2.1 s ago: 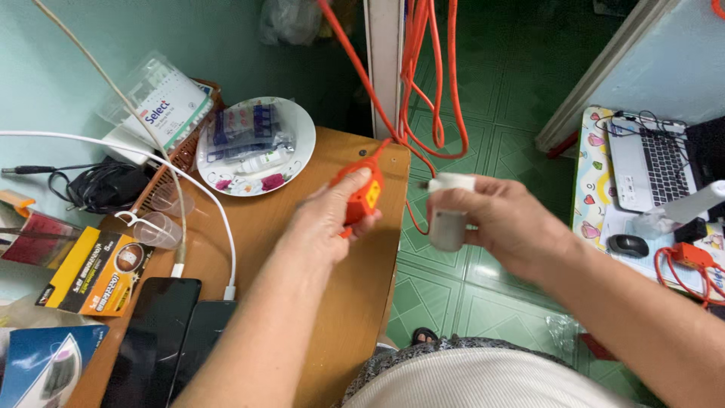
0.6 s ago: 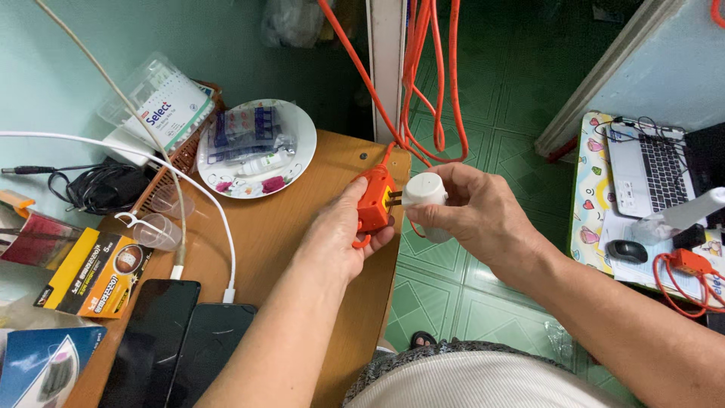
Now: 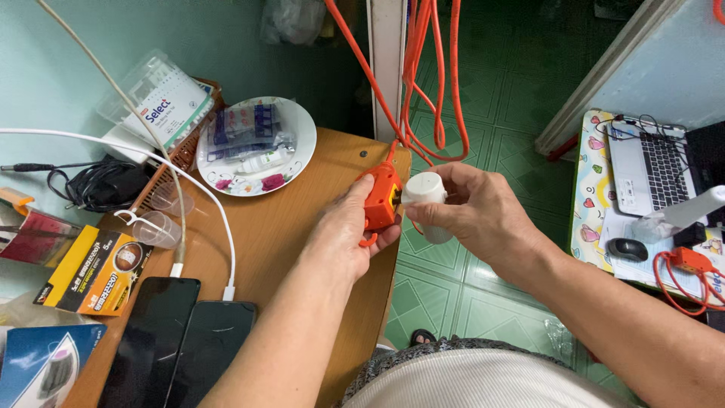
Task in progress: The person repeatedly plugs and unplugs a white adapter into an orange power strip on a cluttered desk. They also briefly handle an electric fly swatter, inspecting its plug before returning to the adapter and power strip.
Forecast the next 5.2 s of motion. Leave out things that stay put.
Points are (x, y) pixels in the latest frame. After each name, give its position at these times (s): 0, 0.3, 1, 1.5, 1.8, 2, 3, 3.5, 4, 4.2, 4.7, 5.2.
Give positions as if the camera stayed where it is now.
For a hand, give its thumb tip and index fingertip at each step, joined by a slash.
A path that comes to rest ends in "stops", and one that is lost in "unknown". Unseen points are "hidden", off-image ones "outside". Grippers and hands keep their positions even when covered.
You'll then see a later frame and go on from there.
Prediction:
left hand: (365, 175)/(377, 183) (365, 174)/(375, 180) (365, 161)/(383, 170) (322, 132)/(259, 127) (367, 169)/(373, 185) (369, 176)/(379, 185) (373, 175)/(382, 184) (350, 166)/(371, 181) (390, 179)/(386, 187) (391, 178)/(390, 188) (395, 176)/(394, 195) (393, 178)/(393, 195)
right hand: (411, 212)/(417, 187) (411, 212)/(417, 190) (409, 203)/(414, 182) (411, 208)/(415, 192) (409, 212)/(411, 191) (463, 156)/(431, 173) (420, 204)/(412, 190) (415, 218)/(412, 208) (411, 221)/(411, 209) (408, 220)/(410, 206) (402, 225)/(412, 214) (408, 224)/(407, 212)

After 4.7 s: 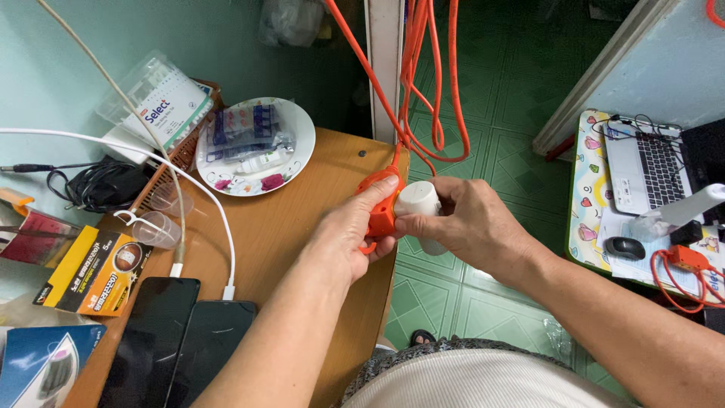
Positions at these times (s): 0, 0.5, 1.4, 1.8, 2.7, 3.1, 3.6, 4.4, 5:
orange power strip: (381, 205) (382, 204) (380, 201) (380, 203) (357, 199) (342, 204) (342, 203) (345, 212) (351, 207)
white plug-in adapter: (421, 212) (424, 211) (420, 211) (427, 215) (471, 206) (471, 218) (478, 229) (473, 237) (464, 234)
left hand: (392, 176)/(391, 195) (390, 178)/(391, 195) (390, 179)/(384, 193) (389, 181)/(384, 194) (349, 176)/(355, 190) (339, 203)/(327, 203) (347, 212)/(305, 186) (350, 250)/(319, 199) (364, 237)/(336, 203)
right hand: (400, 225)/(410, 214) (405, 224)/(405, 212) (401, 221)/(416, 216) (404, 224)/(404, 213) (462, 191)/(459, 185) (465, 203)/(459, 201) (472, 215)/(467, 212) (466, 228)/(465, 225) (459, 221)/(449, 219)

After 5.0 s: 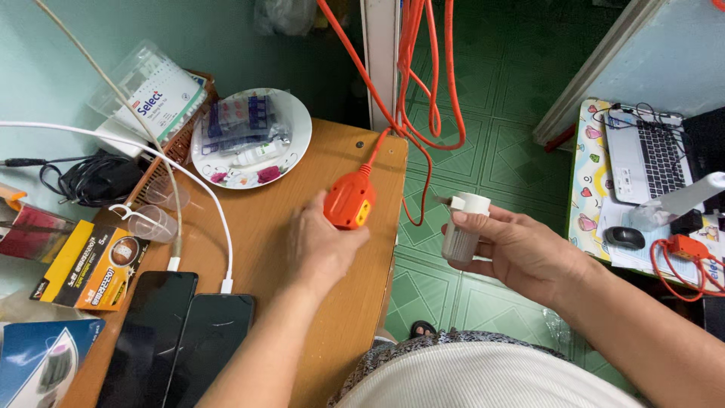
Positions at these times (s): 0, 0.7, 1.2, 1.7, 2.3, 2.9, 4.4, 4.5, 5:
orange power strip: (350, 201) (376, 198) (383, 207) (380, 195) (369, 190) (379, 197) (387, 204) (387, 202) (382, 199)
white plug-in adapter: (464, 227) (430, 208) (426, 209) (421, 196) (410, 196) (415, 192) (431, 204) (427, 202) (419, 205)
left hand: (364, 231)/(335, 197) (395, 223)/(381, 186) (374, 182)/(387, 201) (383, 169)/(391, 181) (364, 161)/(379, 177) (365, 172)/(385, 182) (390, 169)/(395, 185) (388, 168)/(393, 182) (372, 169)/(380, 187)
right hand: (460, 213)/(450, 212) (410, 222)/(416, 205) (407, 232)/(418, 207) (404, 216)/(418, 199) (426, 163)/(426, 144) (398, 213)/(401, 198) (406, 215)/(409, 206) (405, 217)/(418, 209) (403, 220)/(415, 204)

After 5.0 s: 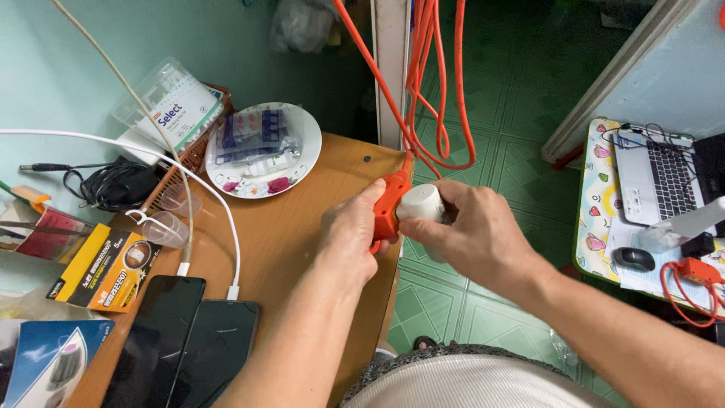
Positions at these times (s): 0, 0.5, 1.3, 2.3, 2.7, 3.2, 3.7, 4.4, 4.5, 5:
orange power strip: (389, 206) (386, 205) (365, 200) (337, 185) (348, 188) (360, 193) (369, 200) (369, 201) (370, 202) (376, 203)
white plug-in adapter: (424, 213) (422, 211) (457, 204) (378, 242) (409, 189) (399, 194) (403, 191) (412, 210) stops
left hand: (380, 178)/(387, 195) (375, 176)/(384, 191) (355, 173)/(366, 190) (322, 167)/(341, 182) (332, 165)/(350, 182) (342, 172)/(364, 184) (353, 179)/(374, 191) (351, 179)/(369, 191) (351, 179)/(370, 190) (370, 175)/(375, 183)
right hand: (408, 227)/(420, 212) (406, 223)/(416, 213) (440, 188)/(434, 194) (366, 224)/(378, 221) (390, 196)/(403, 171) (377, 206)/(389, 177) (372, 205)/(386, 173) (395, 199)/(424, 141) (401, 184)/(428, 138) (388, 216)/(398, 211)

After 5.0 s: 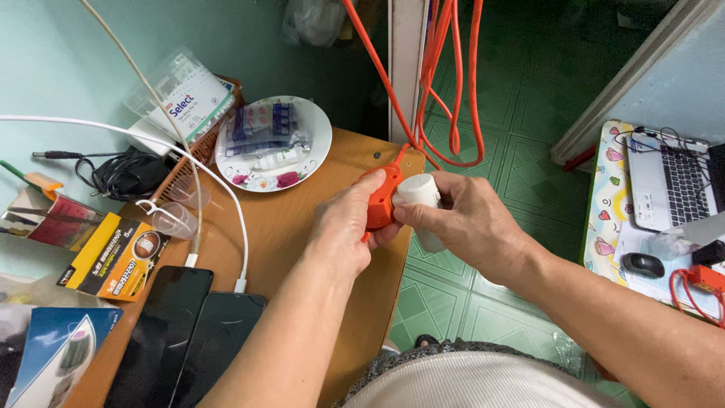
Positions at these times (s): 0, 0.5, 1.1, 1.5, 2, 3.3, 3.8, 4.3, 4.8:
orange power strip: (383, 197) (384, 192) (385, 192) (382, 188) (335, 195) hidden (320, 203) (320, 203) hidden
white plug-in adapter: (420, 206) (416, 198) (422, 205) (420, 194) (392, 241) hidden hidden (350, 229) hidden
left hand: (377, 169)/(381, 178) (377, 169)/(384, 174) (377, 166)/(386, 171) (363, 164)/(371, 171) (333, 187)/(319, 181) (321, 106)/(376, 106) (415, 145)/(373, 117) (437, 244)/(395, 179) (308, 159)/(342, 154)
right hand: (395, 210)/(405, 206) (397, 213)/(408, 190) (405, 213)/(414, 200) (409, 211)/(415, 188) (377, 219)/(396, 218) (539, 91)/(455, 94) (476, 139)/(452, 114) (437, 227)/(437, 166) (520, 139)/(440, 151)

